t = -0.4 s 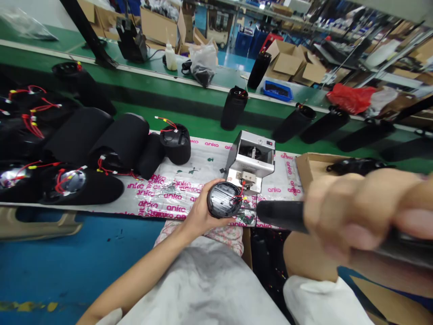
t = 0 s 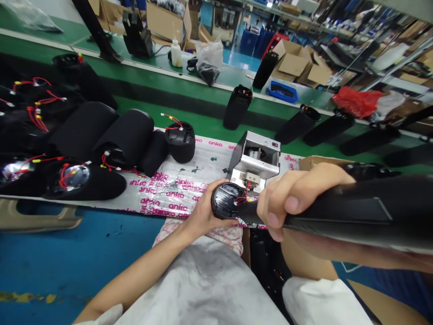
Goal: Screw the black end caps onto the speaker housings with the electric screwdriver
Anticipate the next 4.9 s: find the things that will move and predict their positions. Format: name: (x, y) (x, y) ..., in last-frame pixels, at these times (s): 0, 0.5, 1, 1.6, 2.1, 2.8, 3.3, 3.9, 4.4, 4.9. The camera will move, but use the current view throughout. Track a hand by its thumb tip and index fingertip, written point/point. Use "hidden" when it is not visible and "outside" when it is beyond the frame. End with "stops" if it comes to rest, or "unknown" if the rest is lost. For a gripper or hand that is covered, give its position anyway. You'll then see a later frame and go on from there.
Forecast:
black electric screwdriver: (352, 217) (327, 213) (308, 201) (317, 227) (323, 231) (315, 182) (326, 180) (339, 233) (311, 237) (310, 249)
black cylindrical speaker housing: (228, 201) (229, 201) (229, 201) (230, 202) (230, 202) (224, 205) (225, 203) (227, 203) (227, 201) (219, 201)
left hand: (239, 224)/(225, 181) (239, 224)/(226, 181) (240, 225)/(227, 181) (241, 225)/(228, 182) (242, 224)/(228, 181) (209, 215)/(220, 201) (210, 211)/(216, 209) (216, 218)/(214, 209) (218, 217)/(215, 209) (221, 220)/(216, 209)
right hand: (330, 203)/(295, 212) (332, 206)/(290, 213) (348, 185)/(282, 204) (290, 230)/(284, 250) (292, 226)/(271, 249) (352, 191)/(287, 170) (387, 175)/(302, 172) unknown

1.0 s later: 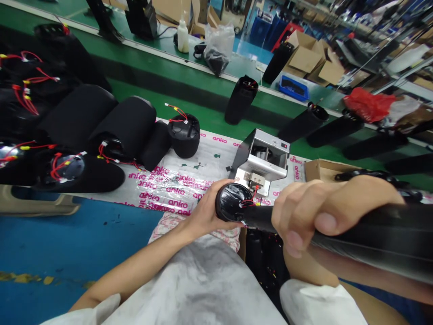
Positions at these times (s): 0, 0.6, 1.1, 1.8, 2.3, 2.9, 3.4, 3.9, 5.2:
black electric screwdriver: (362, 235) (361, 261) (368, 267) (337, 194) (349, 192) hidden hidden hidden (279, 210)
black cylindrical speaker housing: (233, 203) (234, 204) (234, 204) (228, 207) (230, 206) (232, 205) (232, 203) (223, 204) (163, 75)
left hand: (243, 228)/(232, 181) (244, 228)/(233, 183) (244, 227)/(232, 182) (211, 216)/(224, 203) (213, 213)/(220, 211) (219, 220)/(217, 210) (221, 219)/(218, 210) (223, 223)/(219, 210) (171, 78)/(158, 59)

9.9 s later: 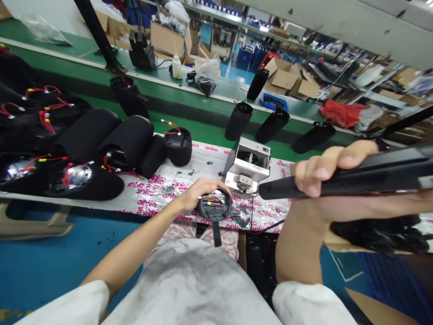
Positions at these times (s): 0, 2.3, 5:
black electric screwdriver: (352, 179) (254, 157) hidden
black cylindrical speaker housing: (214, 204) (224, 198) (225, 203)
left hand: (221, 185)/(231, 196) (213, 190)/(226, 183) (234, 219)/(217, 184)
right hand: outside/(322, 162) (257, 150)/(229, 167) unknown

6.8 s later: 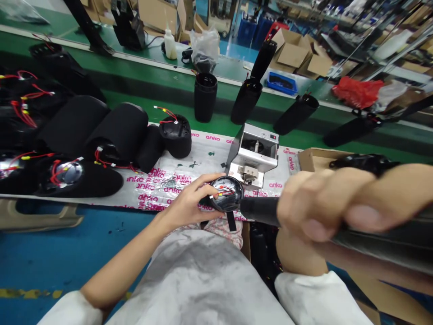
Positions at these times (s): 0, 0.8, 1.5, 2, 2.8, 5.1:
black electric screwdriver: hidden (320, 203) (308, 196) (304, 194) (295, 224) hidden
black cylindrical speaker housing: (225, 194) (227, 194) (228, 194) (228, 194) (221, 194) (92, 73)
black cylindrical speaker housing: (205, 97) (205, 97) (205, 97) (205, 97) (205, 97) (175, 92)
left hand: (222, 212)/(219, 199) (224, 211)/(219, 199) (224, 211)/(219, 199) (222, 212)/(221, 199) (223, 215)/(221, 198) (188, 77)/(179, 65)

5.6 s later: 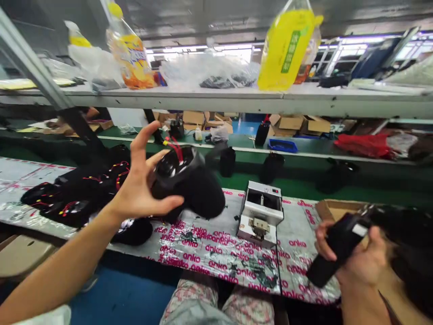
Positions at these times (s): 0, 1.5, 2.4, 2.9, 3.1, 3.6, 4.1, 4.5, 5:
black electric screwdriver: (338, 246) hidden (256, 233) (264, 224) (323, 230) (278, 215) (274, 222) (253, 212) (243, 200)
black cylindrical speaker housing: (188, 182) (246, 272) (248, 276) (245, 268) (230, 253) (227, 251) (239, 253) stops
left hand: (192, 200)/(166, 129) (231, 243)/(245, 244) (232, 243)/(247, 250) (231, 240)/(246, 248) (230, 229)/(243, 244) (215, 239)/(223, 226) (227, 230)/(242, 233) (226, 230)/(241, 231) (230, 244)/(237, 232)

